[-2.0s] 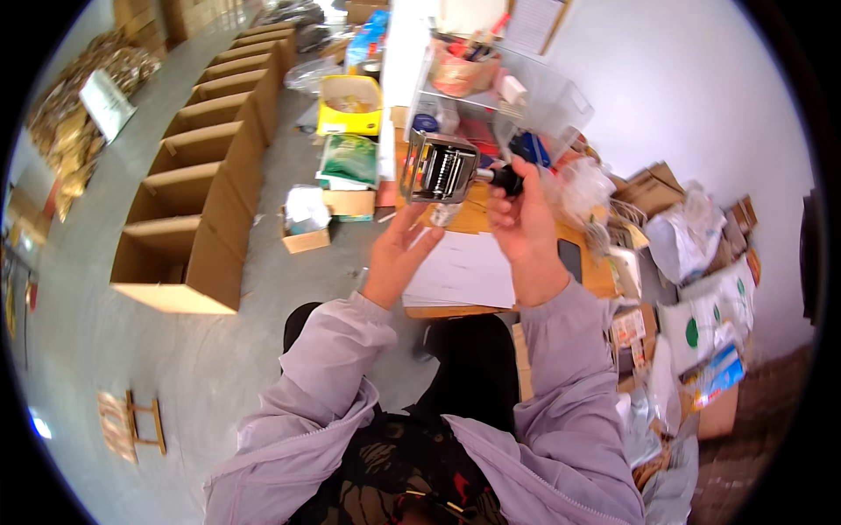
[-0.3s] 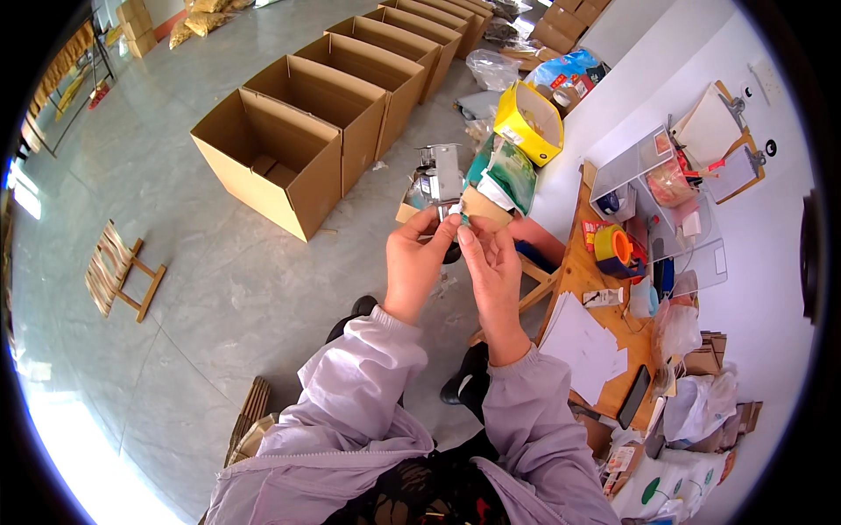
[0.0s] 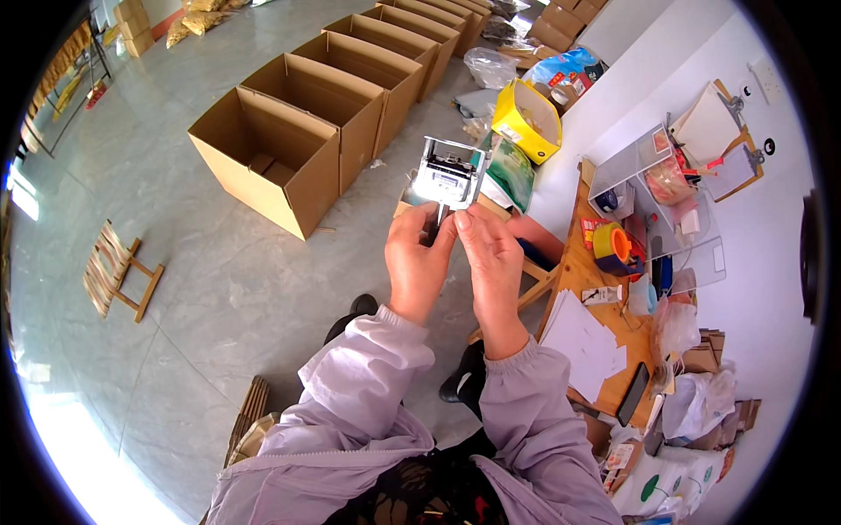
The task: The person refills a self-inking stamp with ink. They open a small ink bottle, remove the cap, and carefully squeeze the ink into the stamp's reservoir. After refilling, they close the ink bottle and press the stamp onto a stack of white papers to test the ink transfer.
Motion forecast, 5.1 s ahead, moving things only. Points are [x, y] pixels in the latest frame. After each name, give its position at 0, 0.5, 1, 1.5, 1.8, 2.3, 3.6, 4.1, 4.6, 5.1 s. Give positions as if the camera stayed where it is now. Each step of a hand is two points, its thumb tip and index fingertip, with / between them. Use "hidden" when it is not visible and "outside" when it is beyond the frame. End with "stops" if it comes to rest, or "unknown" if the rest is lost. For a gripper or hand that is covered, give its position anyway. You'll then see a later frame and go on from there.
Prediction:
metal self-inking stamp with black handle: [448, 176] [474, 181] [479, 191] [485, 200] [482, 208] [494, 219] [482, 221] [479, 222] [487, 221] [499, 231]
left hand: [452, 220]/[436, 212] [470, 224]/[454, 214] [455, 215]/[468, 210] [462, 220]/[473, 217] [450, 221]/[477, 225] [472, 242]/[495, 251] [436, 212]/[496, 242] [436, 211]/[498, 240] [447, 209]/[489, 245] [510, 273]/[491, 276]
right hand: [465, 220]/[467, 208] [497, 218]/[482, 205] [496, 235]/[489, 216] [494, 244]/[501, 224] [470, 255]/[495, 240] [456, 249]/[510, 213] [452, 257]/[504, 221] [454, 259]/[505, 222] [504, 317]/[547, 285] [590, 297]/[618, 290]

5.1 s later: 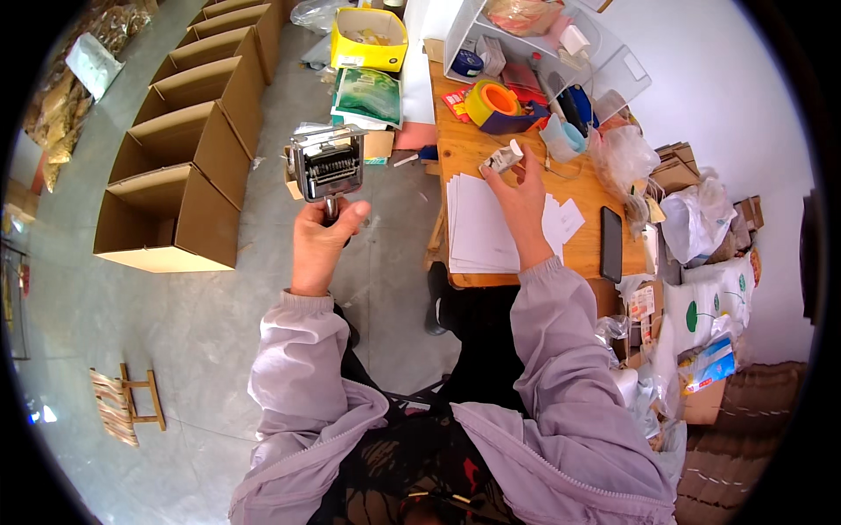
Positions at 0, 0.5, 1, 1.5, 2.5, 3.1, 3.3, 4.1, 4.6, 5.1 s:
metal self-inking stamp with black handle: [328, 167] [324, 162] [321, 159] [312, 163] [328, 181] [310, 178] [314, 179] [319, 198] [317, 205] [317, 209]
small white ink carton: [502, 159] [496, 154] [377, 172] [374, 170] [398, 171] [394, 169] [387, 178] [411, 186] [420, 192] [425, 197]
left hand: [363, 199]/[352, 212] [372, 202]/[357, 193] [373, 201]/[359, 182] [360, 195]/[353, 173] [394, 213]/[371, 220] [381, 211]/[364, 180] [383, 213]/[365, 184] [412, 240]/[368, 194] [423, 247]/[388, 204] [430, 254]/[391, 200]
right hand: [493, 170]/[523, 147] [486, 158]/[500, 140] [384, 155]/[384, 145] [383, 158]/[381, 141] [433, 161]/[393, 129] [390, 169]/[409, 136] [401, 165]/[408, 143] [436, 162]/[435, 146] [444, 163]/[443, 146] [445, 172]/[449, 147]

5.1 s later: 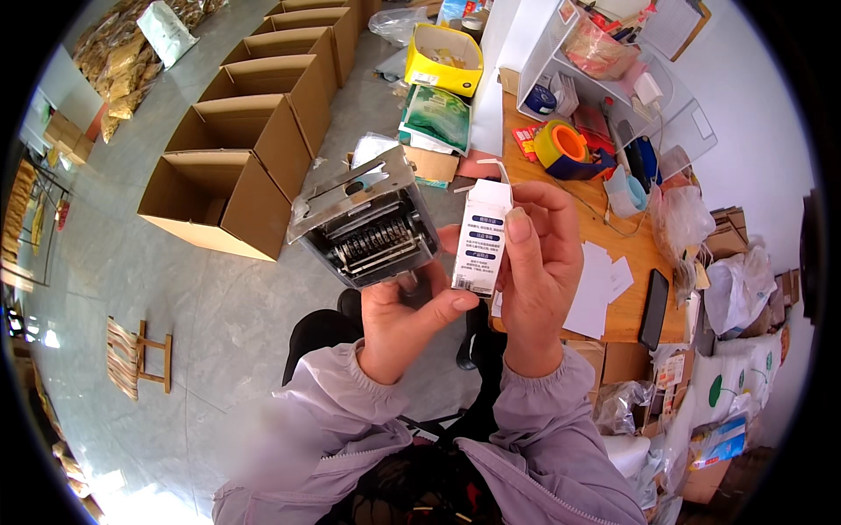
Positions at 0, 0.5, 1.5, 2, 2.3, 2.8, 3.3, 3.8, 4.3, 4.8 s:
metal self-inking stamp with black handle: [369, 228] [371, 227] [384, 223] [380, 207] [381, 208] [386, 206] [390, 204] [391, 165] [312, 172] [312, 201]
small white ink carton: [482, 238] [482, 237] [475, 228] [465, 219] [467, 220] [468, 220] [477, 219] [465, 173] [382, 172] [388, 212]
left hand: [476, 297]/[447, 234] [477, 299]/[447, 236] [474, 284]/[449, 233] [450, 266]/[446, 244] [448, 268]/[444, 245] unknown
right hand: [508, 217]/[516, 189] [507, 218]/[516, 189] [493, 219]/[522, 179] [488, 217]/[492, 185] [486, 221]/[484, 190] [496, 220]/[486, 191] [502, 218]/[496, 192] [490, 177]/[499, 156] [393, 199]/[397, 158] [401, 212]/[392, 167]

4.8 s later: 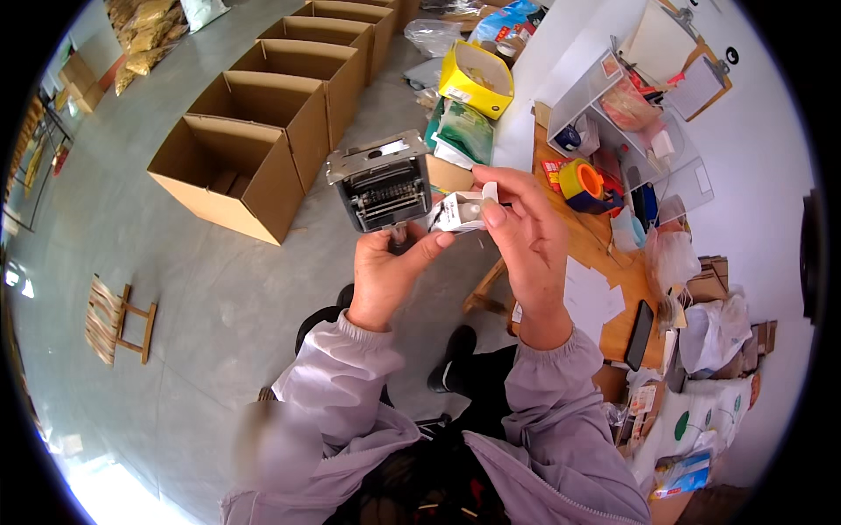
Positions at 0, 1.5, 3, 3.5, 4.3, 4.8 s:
metal self-inking stamp with black handle: [384, 188] [437, 201] [457, 206] [453, 201] [446, 199] [449, 209]
small white ink carton: [464, 211] [463, 219] [483, 253] [487, 248] [488, 249] [491, 260]
small black ink bottle with white cap: hidden hidden hidden [501, 237] [574, 197] [565, 224]
left hand: [446, 239]/[434, 211] [450, 246]/[441, 212] [459, 262]/[459, 240] [457, 258]/[457, 244] [455, 252]/[458, 244] [455, 265]/[461, 241]
right hand: [486, 213]/[484, 174] [499, 224]/[494, 205] [516, 255]/[502, 245] [526, 241]/[524, 233] [604, 203]/[595, 187] [574, 221]/[577, 218]

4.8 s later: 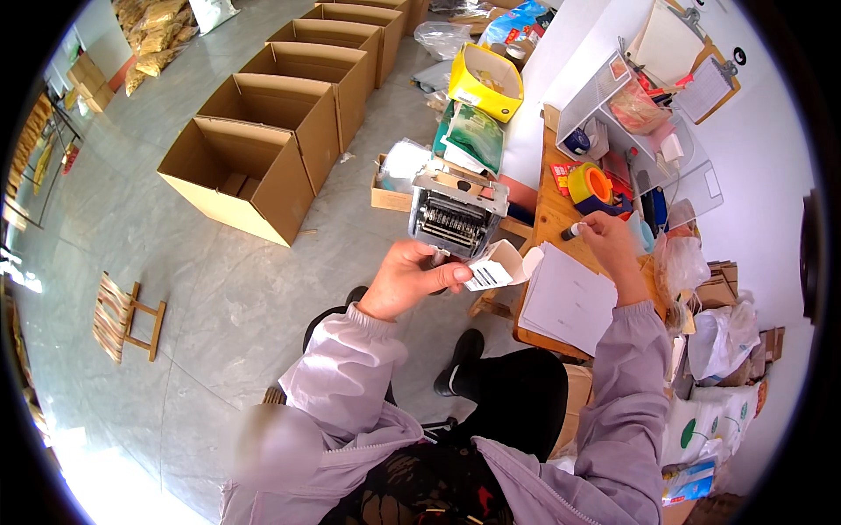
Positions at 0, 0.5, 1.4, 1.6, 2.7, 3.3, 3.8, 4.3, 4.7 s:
metal self-inking stamp with black handle: [456, 215] [456, 212] [455, 206] [447, 200] [427, 192] [438, 191] [455, 196] stops
small white ink carton: [497, 268] [498, 263] [500, 254] [495, 243] [591, 261] [589, 267] stops
small black ink bottle with white cap: [574, 231] [576, 231] [576, 231] [576, 231] [576, 231] [566, 224] [514, 247] [504, 238] [522, 232]
left hand: [460, 273]/[467, 248] [463, 267]/[469, 243] [467, 259]/[470, 247] [465, 253]/[466, 242] [456, 238]/[458, 250] [461, 238]/[465, 248] [467, 239]/[471, 246] [444, 224]/[473, 243] [455, 223]/[467, 239]
right hand: [584, 227]/[587, 225] [583, 226]/[586, 220] [589, 223]/[601, 197] [504, 274]/[511, 230] [584, 255]/[602, 243] [565, 228]/[567, 222] [505, 259]/[515, 231] [499, 248]/[509, 223] [519, 238]/[524, 220]

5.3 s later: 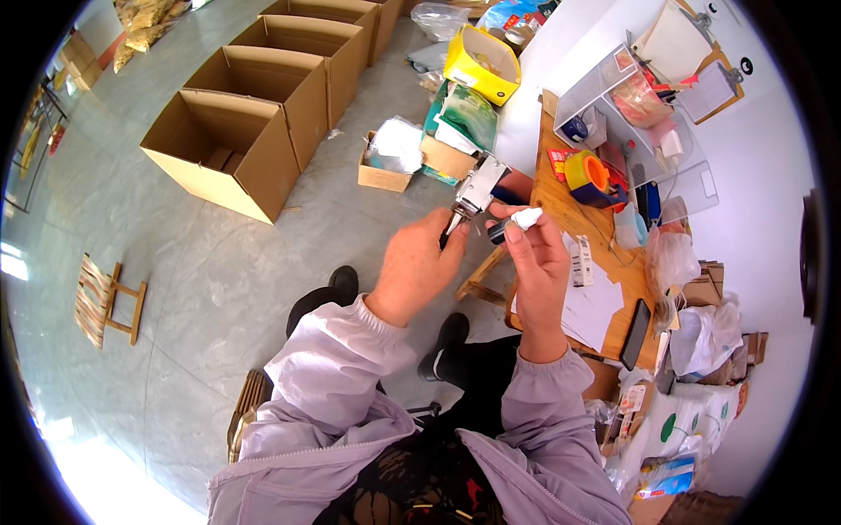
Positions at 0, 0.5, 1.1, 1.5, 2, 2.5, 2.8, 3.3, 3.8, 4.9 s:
metal self-inking stamp with black handle: [478, 188] [477, 183] [488, 192] [489, 189] [485, 188] [485, 190] [485, 191] [481, 191] [487, 188] [440, 165]
small black ink bottle with white cap: [514, 224] [509, 239] [504, 243] [517, 237] [521, 233] [524, 230] [527, 232] [521, 249] [525, 247] [520, 228]
left hand: [461, 227]/[453, 229] [444, 218]/[441, 197] [452, 218]/[447, 191] [470, 212]/[454, 199] [468, 209]/[456, 206] [473, 215]/[466, 207] [474, 220]/[469, 202] [466, 220]/[478, 200] [471, 222]/[475, 192] [458, 212]/[466, 203]
right hand: [513, 230]/[512, 213] [509, 244]/[507, 225] [506, 246]/[501, 228] [512, 244]/[514, 219] [515, 241]/[520, 217] [517, 239]/[524, 214] [516, 241]/[527, 213] [507, 262]/[524, 226] [512, 259]/[525, 228] [509, 238]/[516, 216]

